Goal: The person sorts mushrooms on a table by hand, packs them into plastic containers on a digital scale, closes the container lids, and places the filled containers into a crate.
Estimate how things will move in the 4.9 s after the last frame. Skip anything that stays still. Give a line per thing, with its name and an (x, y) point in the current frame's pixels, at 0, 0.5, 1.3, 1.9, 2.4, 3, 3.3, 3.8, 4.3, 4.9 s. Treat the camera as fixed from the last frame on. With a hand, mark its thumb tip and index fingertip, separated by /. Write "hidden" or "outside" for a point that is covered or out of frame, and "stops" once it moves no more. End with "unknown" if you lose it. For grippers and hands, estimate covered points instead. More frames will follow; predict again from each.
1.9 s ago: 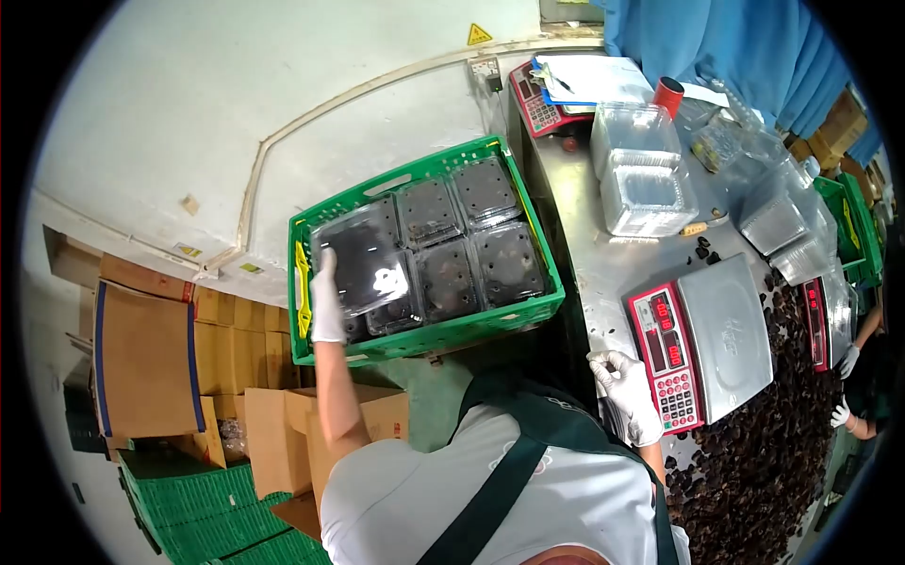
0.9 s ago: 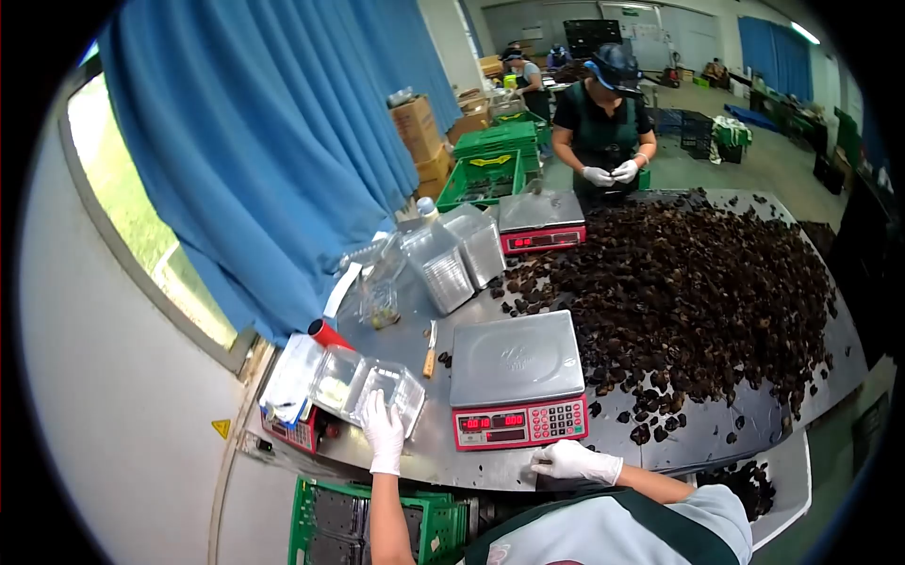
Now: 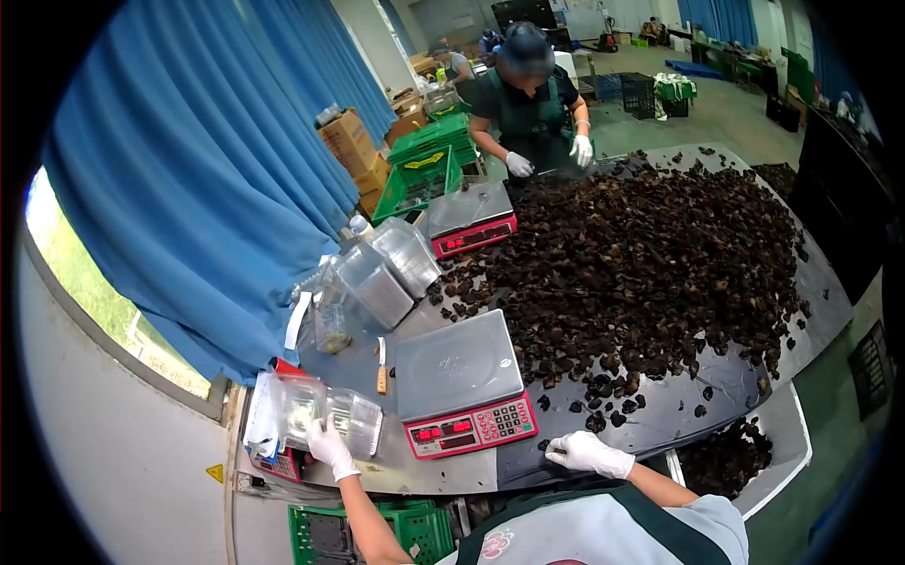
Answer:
clear plastic clamshell container: (334, 417) (445, 367) (461, 361) stops
left hand: (332, 416)/(326, 425) (467, 403)/(451, 403) (610, 427)/(586, 385) (626, 348)/(624, 311) (564, 426)/(555, 409) (601, 420)/(595, 394) (626, 393)/(616, 363) (610, 324)/(603, 307) (631, 342)/(618, 315) (611, 404)/(614, 384)
right hand: (547, 458)/(549, 452) (595, 441)/(598, 439) (657, 423)/(673, 385) (631, 352)/(647, 317) (648, 398)/(651, 392) (627, 372)/(627, 360) (643, 386)/(644, 376) (656, 315)/(665, 295) (637, 338)/(647, 322) (645, 379)/(646, 370)

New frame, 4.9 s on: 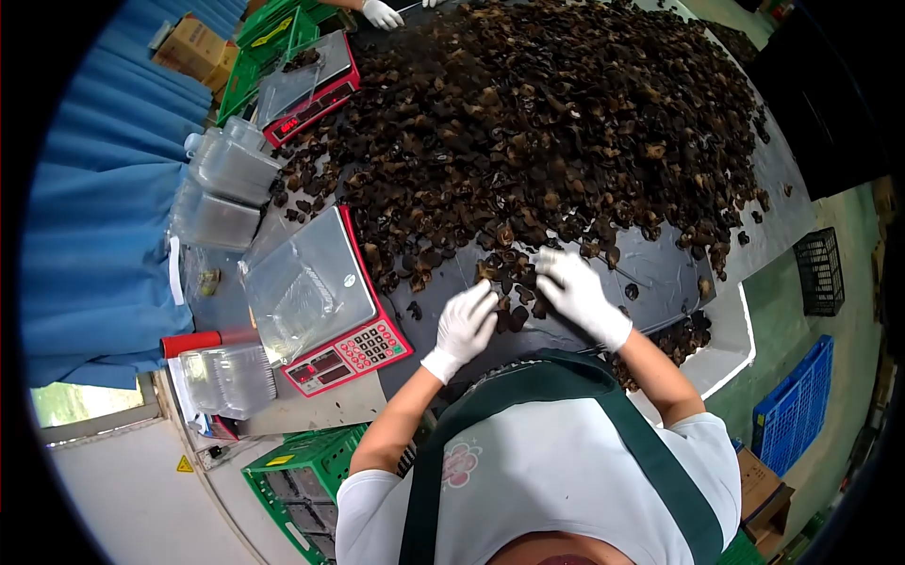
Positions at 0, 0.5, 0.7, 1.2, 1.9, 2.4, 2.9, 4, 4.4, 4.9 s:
handful of dark mushrooms: hidden hidden hidden hidden hidden (509, 320) (509, 320) (533, 319) (533, 319) (549, 316)
left hand: (494, 318)/(494, 294) (531, 320)/(529, 284) (504, 345)/(510, 323) (522, 304)/(509, 263) (530, 338)/(528, 290) (481, 329)/(473, 303) (448, 317)/(440, 299) (525, 340)/(520, 282) (518, 355)/(519, 308) (545, 343)/(561, 295)
right hand: (539, 284)/(541, 271) (532, 284)/(540, 258) (539, 336)/(541, 314) (556, 262)/(561, 232) (576, 281)/(588, 254) (554, 283)/(557, 263) (596, 263)/(599, 251) (555, 299)/(550, 281) (558, 324)/(561, 291) (547, 322)/(558, 280)

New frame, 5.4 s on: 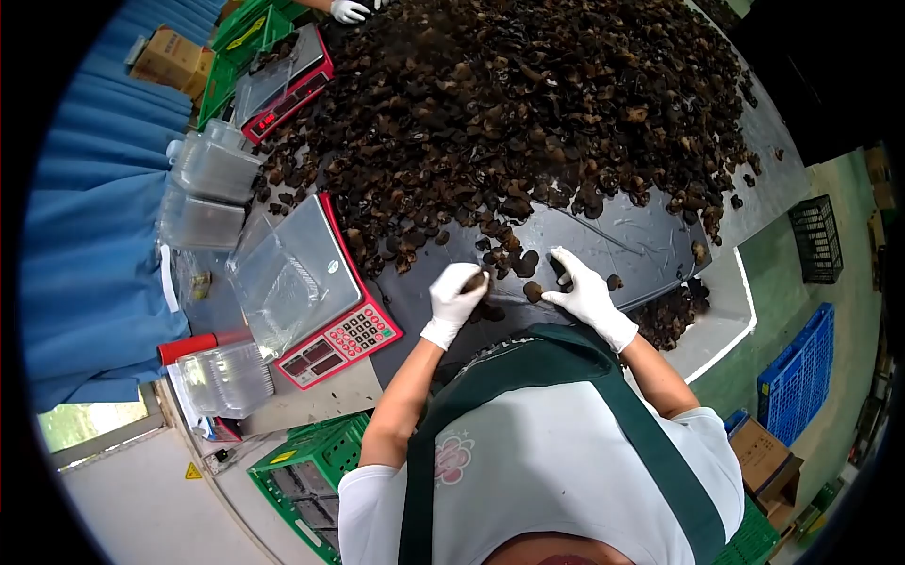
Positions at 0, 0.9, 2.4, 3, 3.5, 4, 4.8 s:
handful of dark mushrooms: (474, 282) (278, 278) (279, 292) hidden hidden hidden hidden
handful of dark mushrooms: hidden hidden (490, 273) (275, 279) (293, 273) hidden hidden
handful of dark mushrooms: hidden hidden hidden hidden hidden (521, 253) (482, 280)
left hand: (485, 274)/(478, 268) (289, 282)/(268, 268) (497, 275)/(493, 255) (281, 274)/(260, 266) (298, 275)/(269, 261) (502, 258)/(524, 258) (485, 272)/(487, 251)
right hand: (545, 300)/(553, 250) (516, 270)/(520, 256) (577, 249)/(587, 246) (712, 260)/(724, 259) (576, 215)/(585, 193) (537, 261)/(537, 242) (518, 239)/(516, 225)

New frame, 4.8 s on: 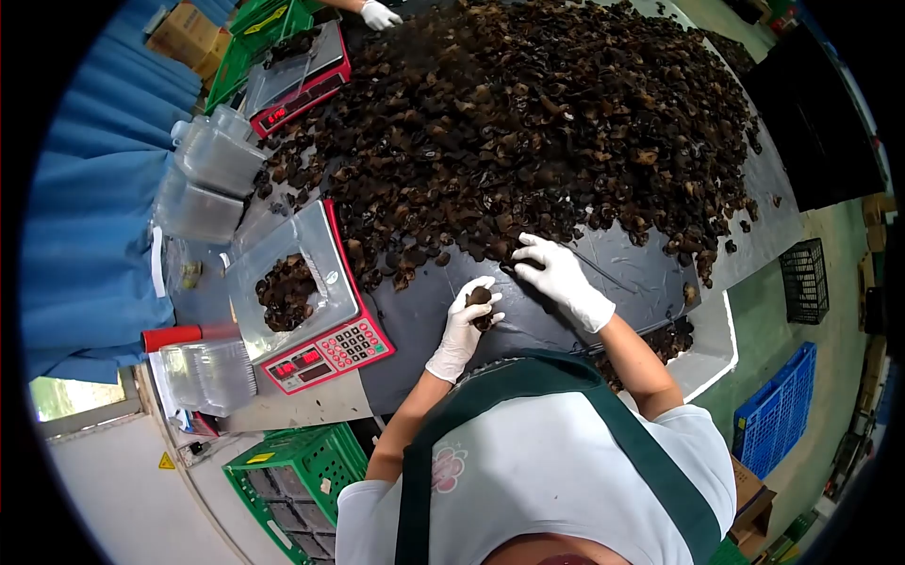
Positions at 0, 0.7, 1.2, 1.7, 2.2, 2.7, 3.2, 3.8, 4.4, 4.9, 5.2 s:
handful of dark mushrooms: hidden hidden (496, 285) (485, 287) (488, 293) (481, 291) (444, 321) (294, 307) (263, 311) hidden hidden
left hand: (485, 299)/(488, 279) (486, 266)/(464, 232) (479, 307)/(476, 289) (451, 302)/(450, 289) (492, 312)/(471, 266) (489, 300)/(474, 276) (433, 293)/(440, 285) (285, 303)/(279, 293) (226, 312)/(221, 304) (225, 331)/(226, 323) (238, 327)/(234, 320)
right hand: (519, 269)/(518, 255) (514, 279)/(516, 263) (544, 271)/(547, 256) (509, 289)/(504, 280) (497, 311)/(492, 275) (501, 290)/(482, 264) (446, 321)/(427, 290) (468, 306)/(466, 280) (409, 287)/(414, 260) (401, 292)/(394, 273) (410, 278)/(410, 266)

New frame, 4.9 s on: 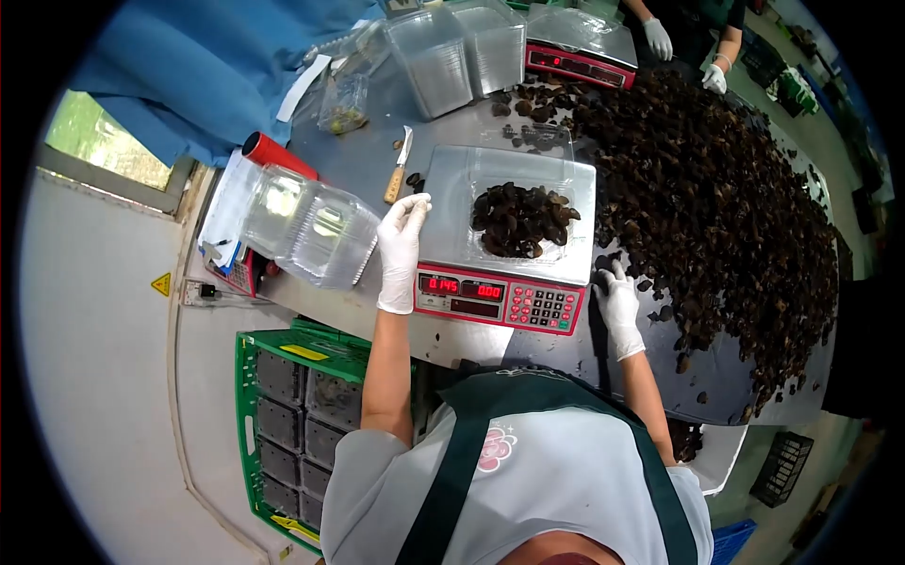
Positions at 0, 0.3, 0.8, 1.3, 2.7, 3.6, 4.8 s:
left hand: (423, 204)/(426, 196) (463, 212)/(459, 202) (494, 226)/(490, 221) (554, 275)/(553, 263) (452, 225)/(449, 211) (457, 218)/(453, 204) (471, 234)/(457, 200)
right hand: (595, 289)/(600, 270) (616, 283)/(620, 274) (529, 237)/(530, 207) (594, 264)/(564, 251) (594, 283)/(596, 271) (628, 234)/(636, 226) (542, 200)/(550, 173)

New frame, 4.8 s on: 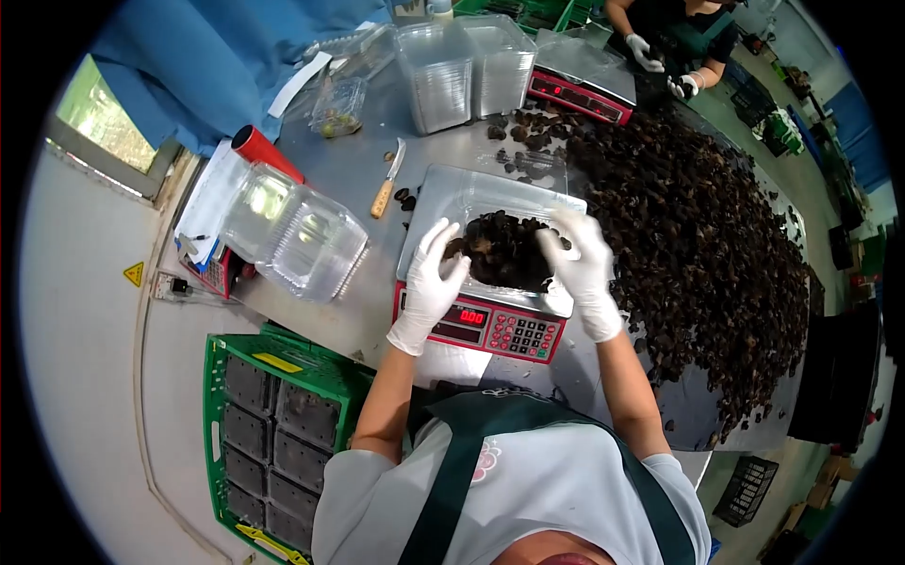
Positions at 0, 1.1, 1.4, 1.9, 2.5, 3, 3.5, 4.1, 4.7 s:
left hand: (464, 260)/(454, 226) (441, 251)/(442, 238) (437, 253)/(439, 238) (507, 316)/(507, 295) (545, 365)/(547, 347) (485, 231)/(473, 200) (483, 162)/(469, 149) (461, 254)/(459, 234) (452, 275)/(454, 269)
right hand: (540, 235)/(551, 210) (590, 303)/(596, 295) (608, 276)/(610, 270) (563, 295)/(557, 284) (676, 418)/(682, 424) (621, 308)/(623, 302) (563, 267)/(560, 247) (591, 272)/(586, 260) (555, 292)/(557, 290)

